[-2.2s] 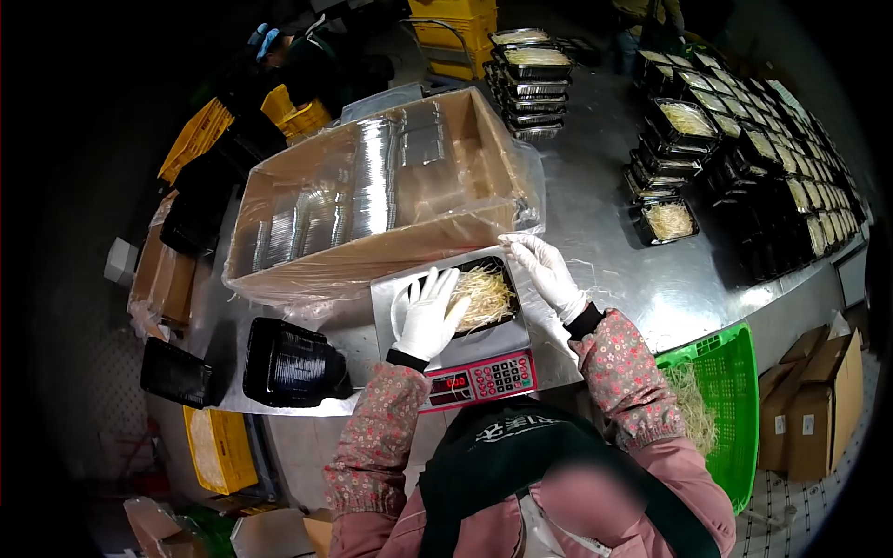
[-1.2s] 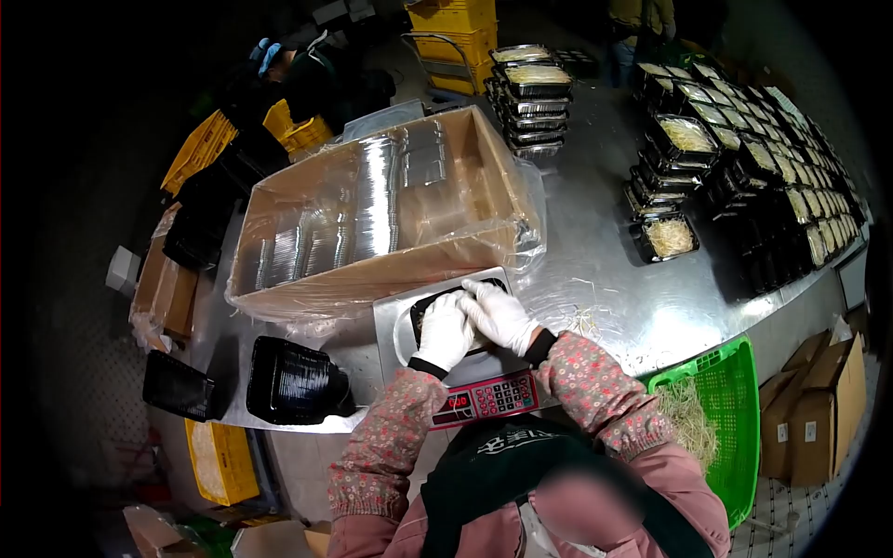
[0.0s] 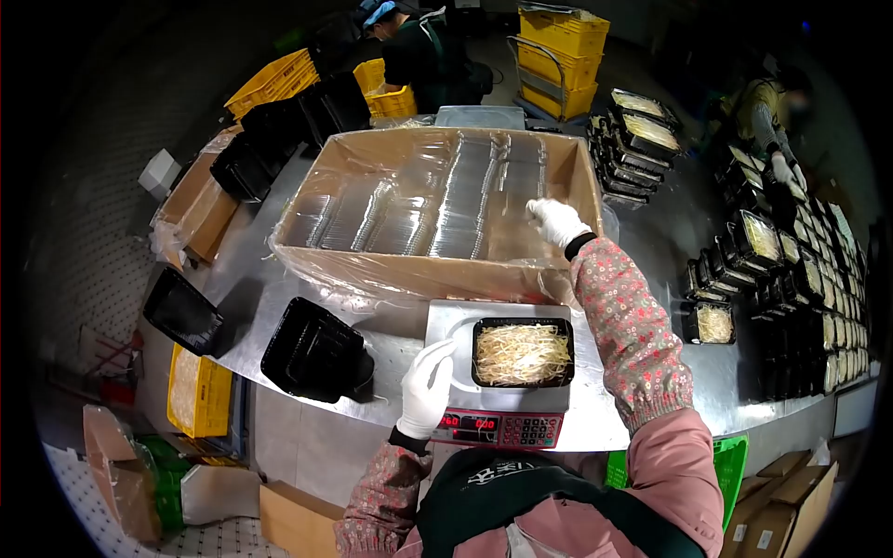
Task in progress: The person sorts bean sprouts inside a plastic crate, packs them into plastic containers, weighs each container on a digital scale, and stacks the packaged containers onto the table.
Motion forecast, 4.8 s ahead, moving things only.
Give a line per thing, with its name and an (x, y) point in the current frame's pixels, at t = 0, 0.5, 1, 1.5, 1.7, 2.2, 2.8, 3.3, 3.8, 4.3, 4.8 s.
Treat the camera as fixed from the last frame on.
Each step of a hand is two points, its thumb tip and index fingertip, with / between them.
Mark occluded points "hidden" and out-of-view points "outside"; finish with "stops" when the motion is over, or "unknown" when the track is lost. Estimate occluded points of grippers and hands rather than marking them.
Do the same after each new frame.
black plastic tray of bean sprouts: (522, 352) (522, 352) (522, 352) (522, 352) (525, 352) (518, 349) (522, 354) (518, 343) (516, 345) (645, 347) (724, 316)
clear plastic lid: (522, 234) (517, 232) (537, 245) (538, 361) (532, 356) (523, 350) (527, 357) (522, 345) (520, 346) (650, 347) (726, 315)
left hand: (446, 363)/(450, 349) (450, 385)/(458, 372) (382, 369)/(420, 349) (501, 385)/(480, 330) (508, 395)/(498, 345) (478, 328)/(476, 322) (481, 379)/(479, 375) (478, 374)/(481, 379) (514, 373)/(527, 379) (478, 354)/(480, 351) (491, 340)/(471, 309)
right hand: (533, 223)/(532, 217) (531, 263)/(530, 255) (548, 232)/(544, 225) (589, 356)/(584, 314) (577, 358)/(573, 338) (552, 324)/(552, 323) (568, 372)/(576, 372) (566, 363)/(575, 369) (481, 337)/(491, 302) (673, 355)/(666, 354) (728, 328)/(722, 332)

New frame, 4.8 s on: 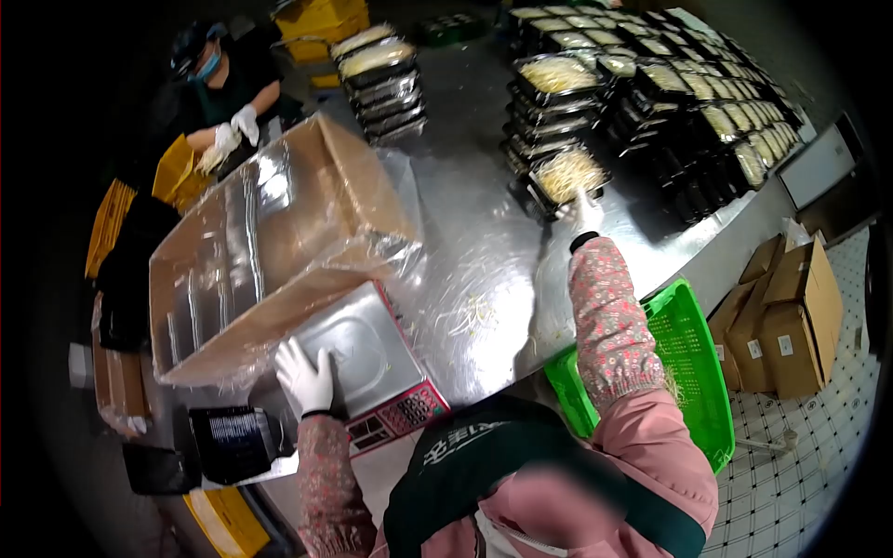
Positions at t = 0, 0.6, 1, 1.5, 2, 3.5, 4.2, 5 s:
black plastic tray: (229, 444) (229, 444) (227, 443) (167, 415) (495, 295) (509, 301) stops
left hand: (322, 354)/(290, 339) (370, 376)/(344, 350) (225, 463)/(223, 461) (184, 438)/(183, 441) (485, 331)/(495, 324) (614, 413)/(623, 404) (614, 387)/(620, 379) (644, 381)/(643, 374)
right hand: (579, 186)/(578, 193) (477, 282)/(489, 253) unknown

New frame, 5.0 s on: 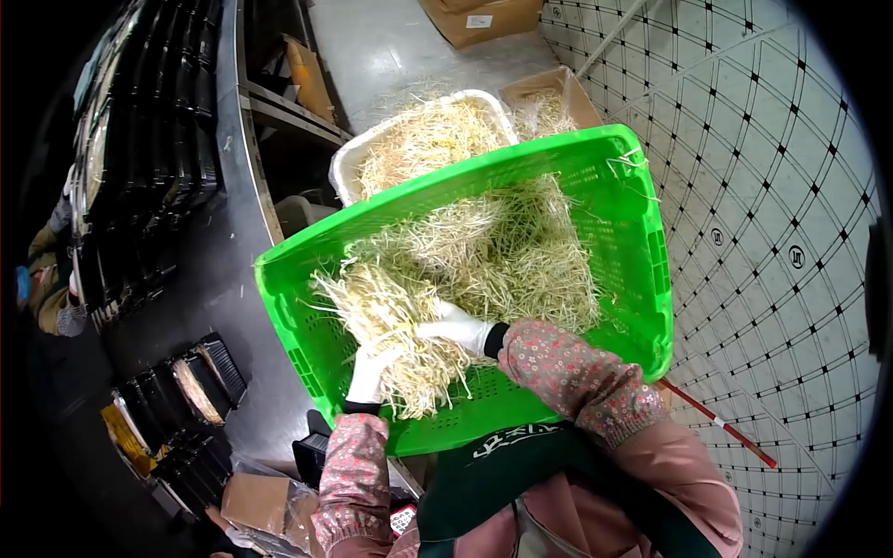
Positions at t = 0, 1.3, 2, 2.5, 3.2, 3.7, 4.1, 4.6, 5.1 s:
left hand: (398, 349)/(396, 328) (436, 358)/(435, 327) (420, 335)/(402, 306) (443, 373)/(443, 340) (451, 303)/(428, 270) (439, 306)/(429, 286) (427, 291)/(421, 278) (495, 284)/(483, 264) (441, 280)/(434, 264)
right hand: (414, 336)/(409, 300) (503, 322)/(484, 297) (468, 298)/(432, 277) (510, 334)/(467, 314) (515, 272)/(514, 247) (527, 279)/(524, 251) (535, 246)/(535, 233) (498, 292)/(503, 245) (540, 254)/(541, 226)

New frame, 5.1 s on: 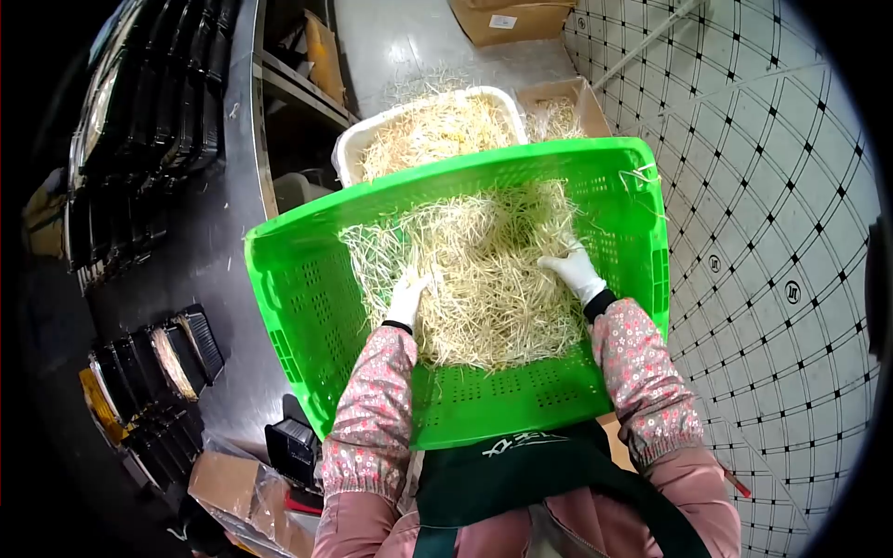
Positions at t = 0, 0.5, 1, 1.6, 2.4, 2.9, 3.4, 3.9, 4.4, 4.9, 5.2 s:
bunch of bean sprouts: hidden hidden hidden (495, 310) (487, 305) (506, 300) (489, 287) (500, 299) (505, 274) (487, 279) (490, 267)
left hand: (435, 274)/(429, 257) (421, 245)/(425, 246) (489, 335)/(494, 335) (497, 336)/(476, 290) (454, 344)/(459, 313) (487, 324)/(490, 253) (468, 309)/(457, 277) (451, 334)/(477, 293) (477, 305)/(466, 292) (468, 326)/(463, 308) (300, 445)/(282, 423)
right hand: (539, 260)/(543, 232) (537, 229)/(557, 212) (488, 283)/(487, 238) (512, 344)/(510, 278) (539, 258)/(534, 223) (530, 338)/(513, 259) (542, 269)/(540, 260) (539, 233)/(544, 220) (492, 235)/(512, 218) (514, 296)/(512, 244) (512, 296)/(522, 256)

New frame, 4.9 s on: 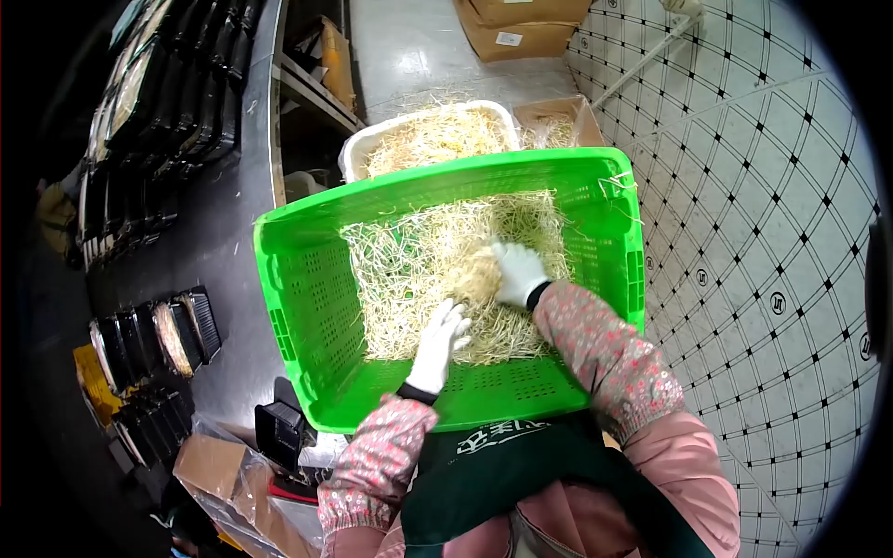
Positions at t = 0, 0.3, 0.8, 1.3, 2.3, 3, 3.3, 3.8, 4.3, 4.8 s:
black plastic tray: (280, 425) (280, 425) (280, 425) (262, 452) (311, 548) (309, 548) outside outside outside (308, 548)
bunch of bean sprouts: (474, 276) (478, 267) (471, 272) (317, 367) (310, 552) (306, 548) outside outside outside (304, 544)
left hand: (453, 316)/(450, 302) (288, 414)/(273, 394) (274, 471)/(279, 468) (257, 479)/(251, 473) (314, 553)/(295, 555) (314, 548)/(299, 551) outside outside outside (313, 545)/(294, 547)
right hand: (499, 295)/(500, 247) (497, 294)/(509, 258) (486, 295)/(476, 248) (345, 399)/(293, 343) (327, 554)/(306, 551) (282, 534)/(283, 532) (248, 527)/(247, 521) (246, 500)/(244, 498) (303, 552)/(288, 552) (306, 532)/(292, 528)

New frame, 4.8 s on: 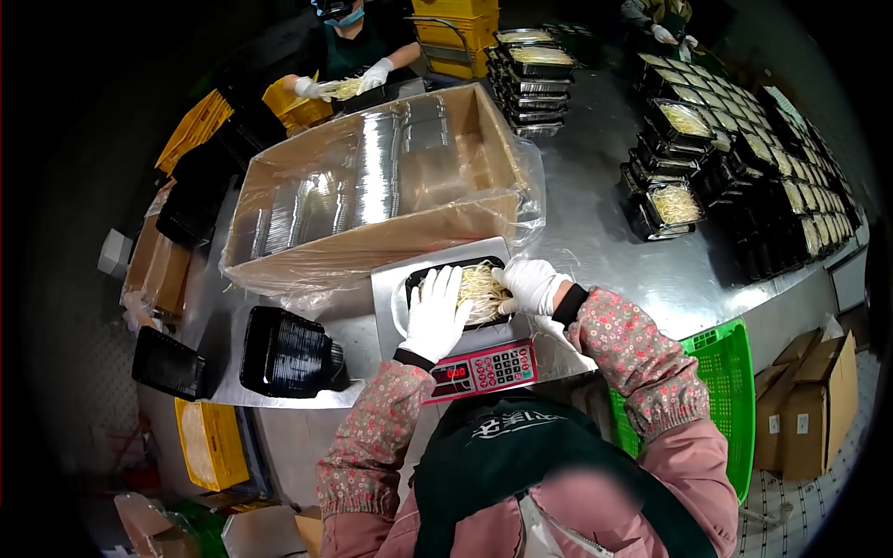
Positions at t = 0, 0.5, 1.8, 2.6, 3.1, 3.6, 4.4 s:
black plastic tray: (459, 296) (463, 294) (461, 285) (414, 296) (447, 283) (449, 284) (416, 267)
bunch of bean sprouts: (470, 293) (473, 292) (462, 286) (426, 293) (461, 281) (460, 283) (422, 272)
left hand: (469, 308)/(459, 271) (471, 311)/(445, 268) (462, 296)/(457, 265) (411, 300)/(402, 277) (453, 289)/(439, 262) (446, 282)/(440, 260) (394, 301)/(384, 279)
right hand: (508, 308)/(506, 285) (568, 250)/(571, 250) (447, 291)/(464, 267) (520, 262)/(529, 237) (513, 282)/(511, 280) (474, 266)/(471, 243) (437, 214)/(438, 188)

